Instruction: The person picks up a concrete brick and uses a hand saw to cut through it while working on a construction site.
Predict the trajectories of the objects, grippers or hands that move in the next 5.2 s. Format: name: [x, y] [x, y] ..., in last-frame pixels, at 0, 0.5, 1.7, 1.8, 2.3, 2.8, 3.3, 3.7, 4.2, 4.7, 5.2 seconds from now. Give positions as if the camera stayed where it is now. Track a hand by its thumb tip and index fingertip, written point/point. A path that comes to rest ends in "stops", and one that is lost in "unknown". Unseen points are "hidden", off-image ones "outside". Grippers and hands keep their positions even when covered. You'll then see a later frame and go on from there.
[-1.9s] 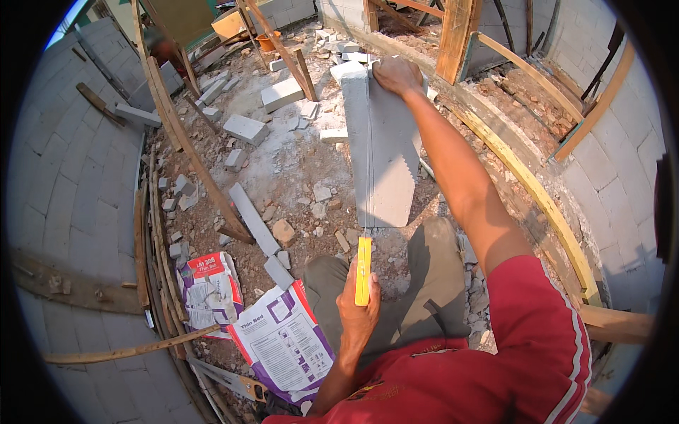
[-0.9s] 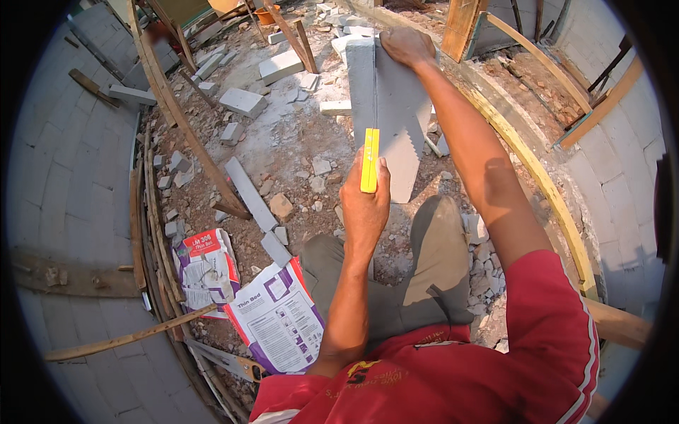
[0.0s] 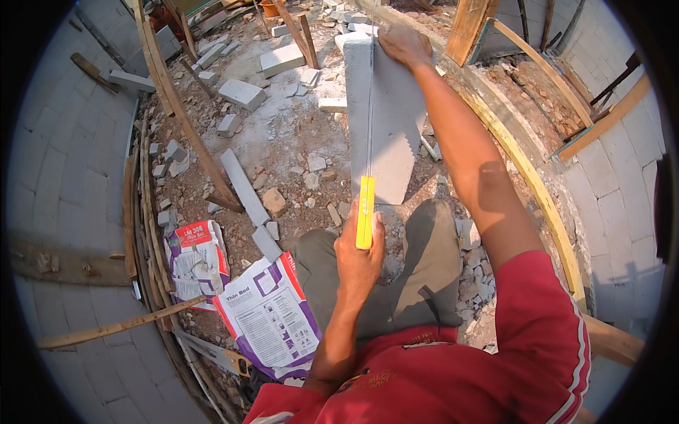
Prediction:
hand saw with yellow handle: [368, 173] [366, 172] [366, 162] [373, 138] [364, 129] [366, 180] [364, 213] [366, 207] [364, 161] [360, 128] [362, 163]
left hand: [378, 214]/[365, 195] [376, 207]/[363, 189] [377, 199]/[364, 182] [380, 173]/[368, 160] [374, 171]/[367, 162] [374, 216]/[360, 195] [369, 238]/[357, 219] [374, 235]/[363, 215] [370, 184]/[362, 172] [373, 169]/[366, 160] [370, 203]/[365, 193]

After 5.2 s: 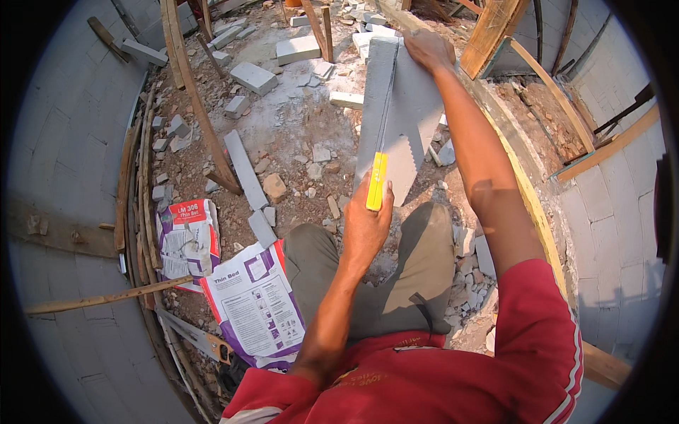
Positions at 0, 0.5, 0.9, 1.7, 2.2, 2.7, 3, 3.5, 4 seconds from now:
hand saw with yellow handle: [381, 154] [379, 202] [378, 202] [382, 210] [383, 158] [379, 147] [379, 173] [378, 196] [375, 209]
left hand: [384, 193]/[379, 184] [391, 231]/[379, 205] [388, 227]/[377, 205] [396, 241]/[381, 212] [395, 197]/[380, 178] [391, 185]/[379, 170] [386, 224]/[369, 204] [386, 229]/[372, 212] [384, 244]/[369, 223]
right hand: [411, 32]/[419, 37] [424, 33]/[436, 37] [420, 31]/[431, 35] [422, 26]/[439, 33] [418, 27]/[433, 32] [400, 32]/[416, 35] [391, 34]/[410, 31] [394, 34]/[409, 31] [397, 35]/[411, 33]

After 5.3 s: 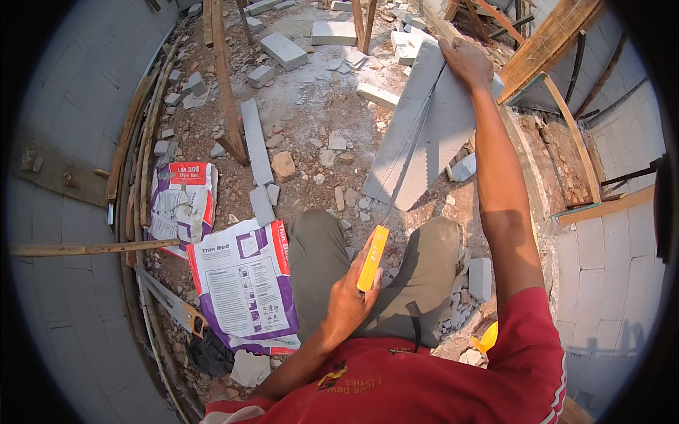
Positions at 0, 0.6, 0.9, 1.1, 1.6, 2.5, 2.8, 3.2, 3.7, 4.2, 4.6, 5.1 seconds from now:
hand saw with yellow handle: [385, 220] [405, 163] [385, 230] [409, 143] [411, 153] [409, 170] [410, 156] [415, 149] [403, 165] [401, 161] [391, 189] [396, 171]
left hand: [391, 249]/[378, 225] [407, 211]/[392, 191] [387, 272]/[374, 244] [413, 185]/[398, 166] [418, 205]/[404, 191] [418, 216]/[402, 195] [415, 195]/[397, 177] [418, 180]/[403, 168] [413, 204]/[397, 184] [410, 203]/[394, 180] [404, 227]/[389, 208] [407, 218]/[391, 195]
right hand: [444, 44]/[456, 48] [442, 45]/[452, 48] [451, 42]/[461, 45] [441, 41]/[449, 42] [450, 44]/[457, 45] [452, 42]/[457, 40] [448, 43]/[454, 45] [428, 33]/[442, 35] [427, 32]/[442, 39] [424, 30]/[439, 34] [430, 29]/[444, 35] [425, 32]/[438, 35]

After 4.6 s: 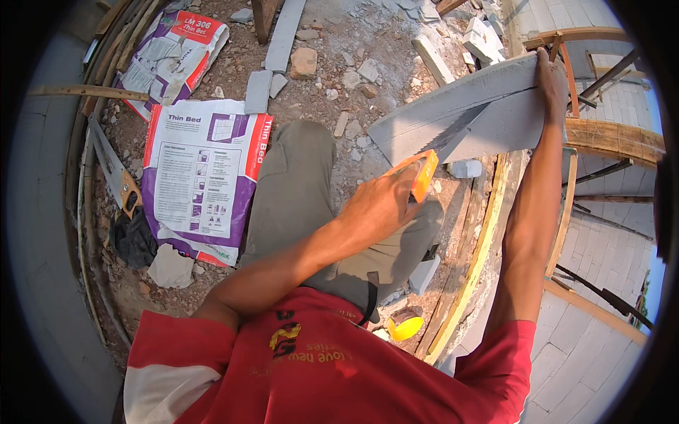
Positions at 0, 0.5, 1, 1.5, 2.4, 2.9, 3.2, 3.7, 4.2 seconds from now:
hand saw with yellow handle: [428, 154] [444, 141] [455, 132] [452, 140] [441, 147] [414, 179] [459, 136] [436, 145] [417, 166]
left hand: [419, 198]/[413, 170] [427, 191]/[424, 160] [437, 179]/[431, 160] [445, 187]/[436, 159] [430, 196]/[422, 171] [401, 227]/[396, 198] [448, 175]/[440, 153] [416, 186]/[410, 164] [392, 207]/[387, 179]
right hand: [542, 52]/[544, 64] [537, 50]/[539, 59] [536, 49]/[540, 59] [541, 51]/[543, 60] [542, 52]/[546, 58] [545, 53]/[548, 61] [542, 52]/[544, 60] [514, 47]/[522, 55] [530, 49]/[534, 63]

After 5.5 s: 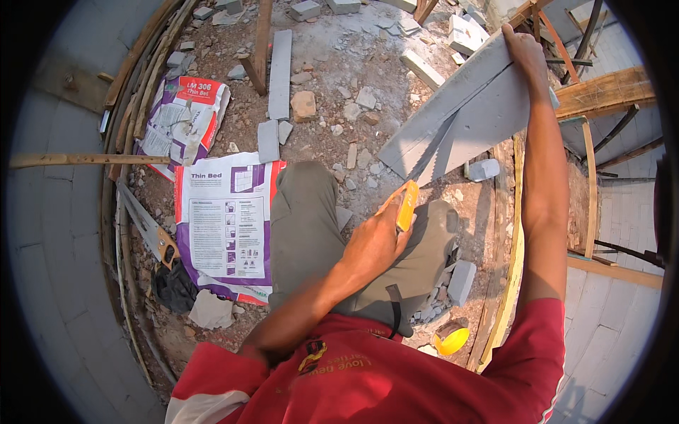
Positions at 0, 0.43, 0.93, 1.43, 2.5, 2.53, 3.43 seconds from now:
hand saw with yellow handle: [412, 180] [413, 178] [395, 203] [416, 143] [399, 198] [406, 183] [415, 165]
left hand: [404, 224]/[393, 198] [405, 220]/[397, 194] [390, 252]/[378, 225] [413, 174]/[403, 157] [397, 236]/[388, 210] [401, 227]/[394, 201] [418, 196]/[407, 175]
right hand: [504, 24]/[516, 34] [504, 24]/[514, 36] [504, 22]/[518, 35] [485, 22]/[497, 22] [508, 20]/[518, 36] [508, 20]/[517, 35] [508, 17]/[515, 27]

